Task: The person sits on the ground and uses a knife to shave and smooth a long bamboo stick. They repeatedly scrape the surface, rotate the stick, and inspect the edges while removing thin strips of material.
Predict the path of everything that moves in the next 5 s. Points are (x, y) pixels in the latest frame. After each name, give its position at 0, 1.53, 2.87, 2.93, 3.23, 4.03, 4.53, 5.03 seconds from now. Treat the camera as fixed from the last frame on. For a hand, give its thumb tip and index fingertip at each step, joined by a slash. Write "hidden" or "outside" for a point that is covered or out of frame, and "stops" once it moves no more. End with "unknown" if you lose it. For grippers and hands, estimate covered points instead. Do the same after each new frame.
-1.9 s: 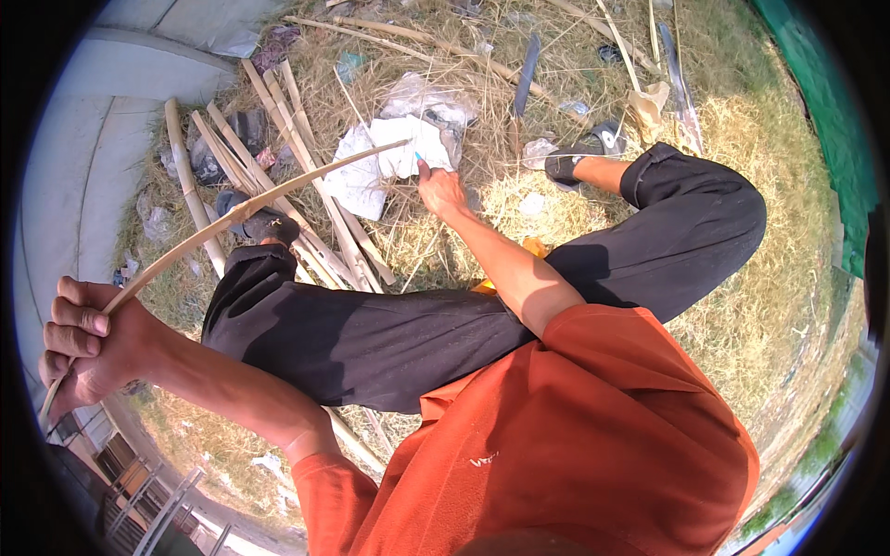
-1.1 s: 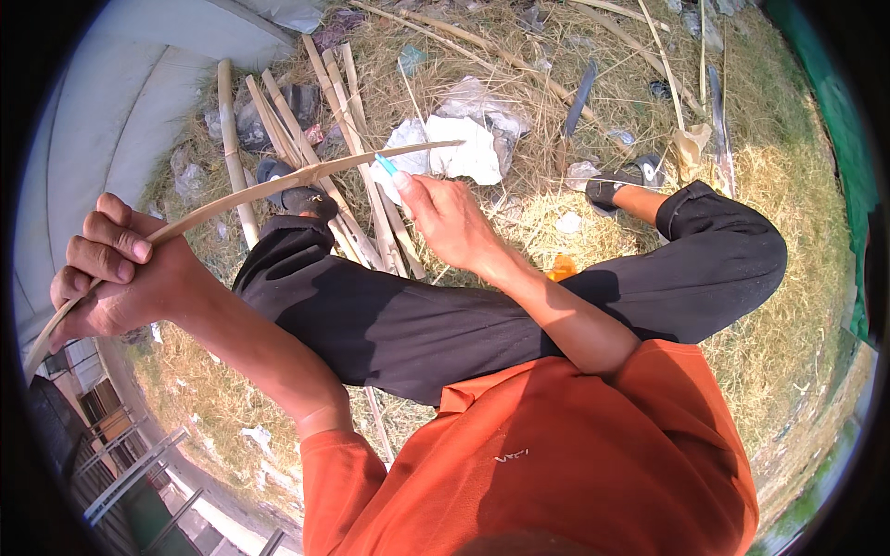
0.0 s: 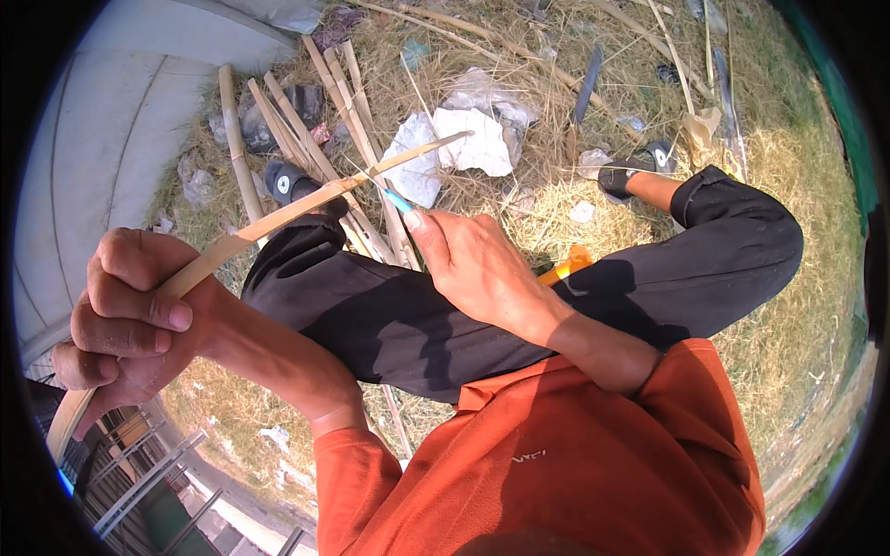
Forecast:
long split bamboo stick: (327, 193) (324, 165) (316, 173) (306, 178) (317, 176) (318, 167) (328, 165) (325, 160)
blue utility knife: (400, 204) (452, 153) (460, 138) (431, 145) (419, 177) (427, 163) (477, 152) (489, 156)
left hand: (92, 435)/(118, 370) (72, 401)/(98, 311) (72, 369)/(106, 298) (72, 368)/(106, 302) (70, 380)/(104, 312) (70, 390)/(95, 303) (68, 380)/(98, 299) (68, 383)/(95, 301)
right hand: (422, 215)/(438, 236) (458, 165)/(467, 185) (469, 146)/(476, 171) (441, 155)/(451, 182) (423, 195)/(435, 215) (445, 168)/(449, 192) (481, 154)/(488, 178) (488, 157)/(496, 174)

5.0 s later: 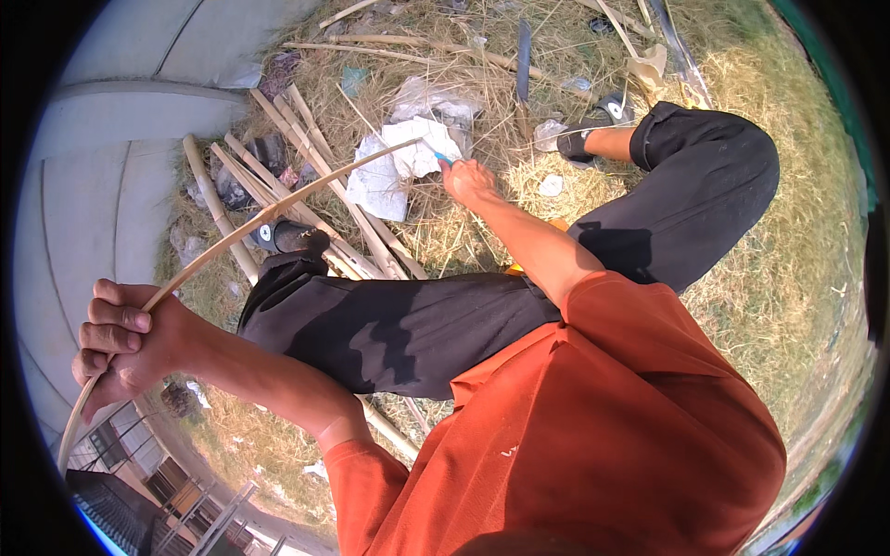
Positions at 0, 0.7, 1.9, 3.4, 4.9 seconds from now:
long split bamboo stick: (268, 213) (273, 233) (274, 231) (253, 223) (227, 205)
blue utility knife: (442, 160) (330, 238) (359, 211) (400, 162) (342, 177)
left hand: (102, 436)/(113, 366) (109, 455)/(141, 410) (109, 458)/(137, 401) (94, 414)/(112, 344) (55, 339)/(83, 287)
right hand: (440, 161)/(455, 175) (343, 248)/(369, 264) (371, 219)/(393, 241) (406, 176)/(419, 185) (348, 185)/(381, 207)

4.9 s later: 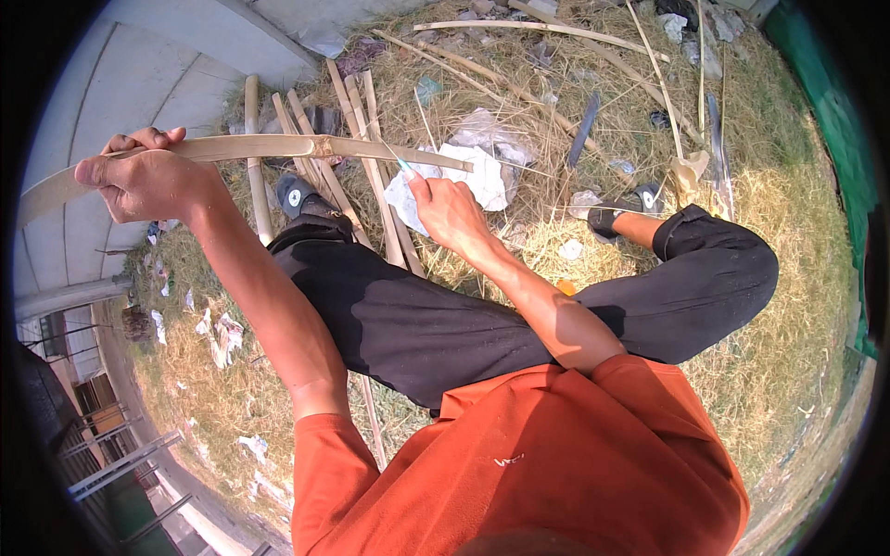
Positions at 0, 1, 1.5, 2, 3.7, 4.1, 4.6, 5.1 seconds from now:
long split bamboo stick: (320, 146) (322, 165) (324, 161) (326, 165) (312, 167) (320, 149) (228, 67) (230, 23)
blue utility knife: (407, 171) (508, 200) (443, 168) (469, 172) (498, 191) (484, 152) (407, 107) (408, 64)
left hand: (74, 180)/(130, 147) (80, 231)/(135, 186) (72, 243)/(131, 182) (74, 261)/(129, 193) (87, 214)/(114, 209) (86, 235)/(128, 156) (149, 53)/(155, 49) (184, 13)/outside
right hand: (412, 180)/(430, 212) (509, 200)/(518, 217) (448, 178)/(458, 194) (467, 175)/(484, 191) (494, 193)/(509, 204) (477, 163)/(484, 185) (377, 130)/(389, 106) (381, 73)/(386, 75)

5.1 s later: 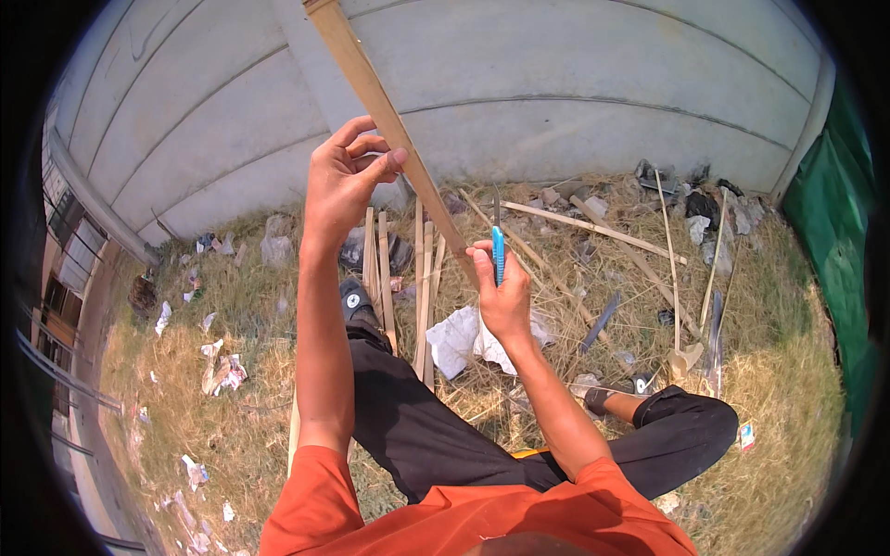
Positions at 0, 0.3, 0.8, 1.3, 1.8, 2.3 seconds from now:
long split bamboo stick: (414, 170) (401, 184) (436, 176) (494, 227) (513, 312) (503, 294)
blue utility knife: (498, 250) (500, 242) (566, 98) (617, 99) (708, 99) (602, 252)
left hand: (403, 148)/(393, 123) (374, 93)/(390, 86) (402, 79)/(457, 132) (482, 165)/(490, 223) (529, 278)/(506, 320) (514, 261)/(493, 302)
right hand: (482, 251)/(481, 251) (496, 251)/(485, 249) (560, 115)/(564, 113) (612, 120)/(635, 106) (690, 101)/(698, 115) (593, 265)/(613, 248)

